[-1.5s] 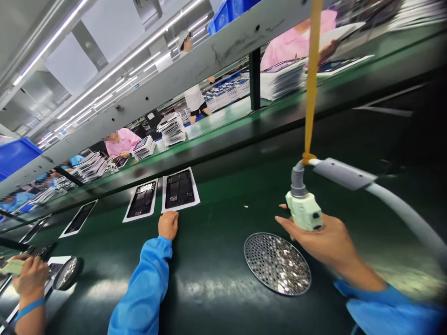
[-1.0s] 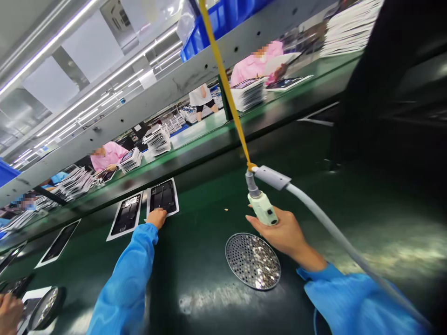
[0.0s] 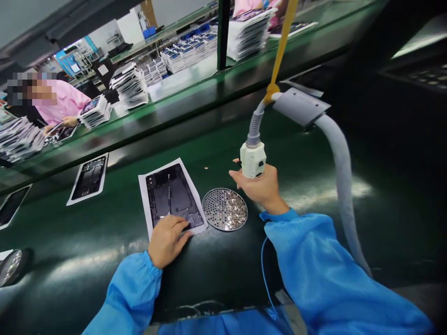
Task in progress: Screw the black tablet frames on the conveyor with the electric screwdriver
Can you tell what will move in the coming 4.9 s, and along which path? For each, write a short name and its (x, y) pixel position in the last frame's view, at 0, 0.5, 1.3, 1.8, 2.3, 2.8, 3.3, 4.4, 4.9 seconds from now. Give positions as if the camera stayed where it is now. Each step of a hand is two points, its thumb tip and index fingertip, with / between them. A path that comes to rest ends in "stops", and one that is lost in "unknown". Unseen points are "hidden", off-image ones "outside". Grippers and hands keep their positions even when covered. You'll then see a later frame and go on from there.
pale green electric screwdriver: (253, 160) (267, 153) (285, 151) (248, 162) (245, 164) (241, 166) (240, 167) (234, 169) (239, 165)
black tablet frame on white sheet: (171, 197) (167, 198) (173, 200) (175, 202) (176, 205) (177, 205) stops
left hand: (192, 231)/(191, 222) (232, 227)/(222, 187) (185, 231)/(189, 228) (187, 232)/(190, 234) (187, 241)/(194, 240) (177, 227)/(177, 222) (174, 225)/(177, 221) (188, 232)/(188, 232) (190, 232)/(188, 232)
right hand: (230, 171)/(234, 168) (242, 165)/(246, 160) (248, 164)/(255, 158) (215, 177)/(220, 169) (214, 178)/(220, 171) (213, 180)/(217, 172) (215, 177)/(217, 168) (236, 178)/(216, 168) (234, 179)/(221, 167)

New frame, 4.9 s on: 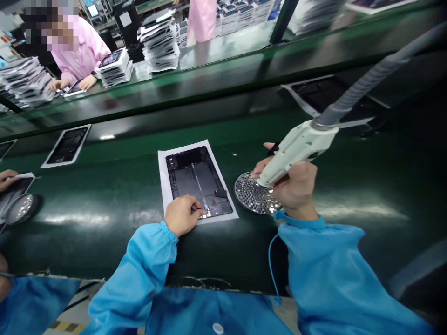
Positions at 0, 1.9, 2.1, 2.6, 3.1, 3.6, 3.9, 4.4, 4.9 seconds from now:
pale green electric screwdriver: (299, 149) hidden (283, 170) (297, 152) (290, 151) (287, 151) (292, 150) (233, 185) (239, 191)

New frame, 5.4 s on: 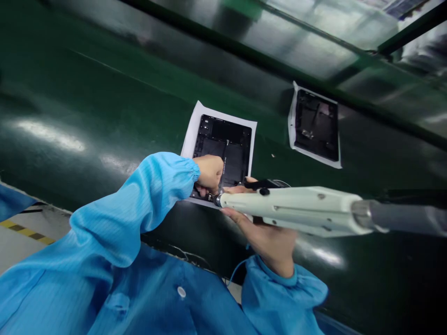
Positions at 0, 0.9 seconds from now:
pale green electric screwdriver: (300, 209) (395, 194)
right hand: (224, 207)/(231, 195) (277, 196)/(294, 190)

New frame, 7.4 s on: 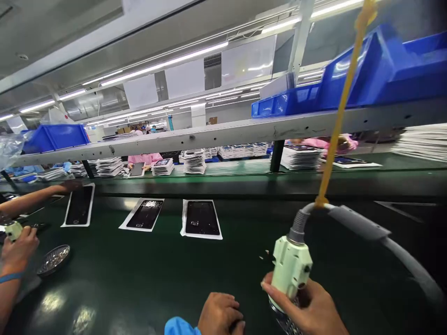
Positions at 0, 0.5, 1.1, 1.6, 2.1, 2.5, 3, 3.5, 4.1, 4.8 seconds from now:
pale green electric screwdriver: (290, 270) (302, 274) (316, 278) (322, 269) (320, 272) (320, 271) (319, 273) (332, 278) (337, 283) (271, 283)
black tablet frame on white sheet: (201, 218) (209, 215) (231, 224) (254, 271) (245, 266) (243, 265) (241, 269) (238, 268) (228, 272) (217, 267)
left hand: (241, 326)/(241, 319) (202, 243)/(202, 246) (211, 250)/(211, 250) (246, 334)/outside outside (231, 306)/(231, 300) (222, 302)/(222, 295) (240, 325)/(239, 326) outside (245, 331)/(249, 330)

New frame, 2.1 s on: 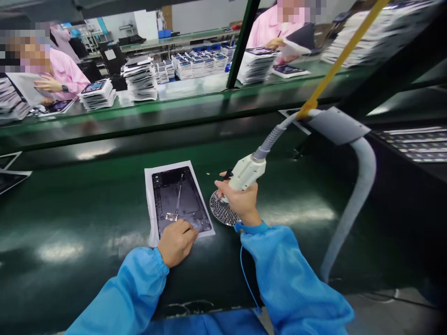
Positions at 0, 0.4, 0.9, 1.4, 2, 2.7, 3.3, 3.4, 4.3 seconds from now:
pale green electric screwdriver: (244, 175) (245, 174) (244, 175) (253, 177) (257, 181) (208, 196) (210, 197) (227, 189) (243, 178)
black tablet frame on white sheet: (179, 202) (175, 204) (177, 203) (171, 206) (165, 209) (155, 206) (158, 204) (159, 204) (169, 200)
left hand: (197, 234)/(197, 234) (180, 219)/(180, 214) (174, 218)/(174, 213) (186, 227)/(186, 228) (191, 232)/(188, 232) (189, 229)/(193, 225) (188, 228)/(192, 225) (187, 228)/(191, 225) (187, 227)/(187, 217)
right hand: (216, 180)/(220, 176) (216, 181)/(220, 177) (215, 182)/(219, 178) (219, 184)/(224, 180) (215, 190)/(223, 184) (181, 206)/(187, 199) (185, 205)/(189, 195) (195, 199)/(200, 191) (212, 186)/(217, 181)

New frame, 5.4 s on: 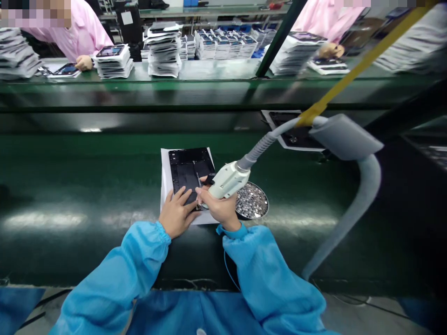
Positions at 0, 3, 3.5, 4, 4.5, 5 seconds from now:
pale green electric screwdriver: (228, 181) (316, 149) (343, 158) (332, 167) (320, 169) (314, 167)
black tablet frame on white sheet: (191, 180) (191, 182) (191, 182) (191, 182) (181, 192) (181, 187)
right hand: (197, 188)/(199, 183) (291, 165)/(303, 162) (295, 167)/(313, 160) (290, 172)/(309, 165) (299, 167)/(312, 171) (303, 165)/(305, 167)

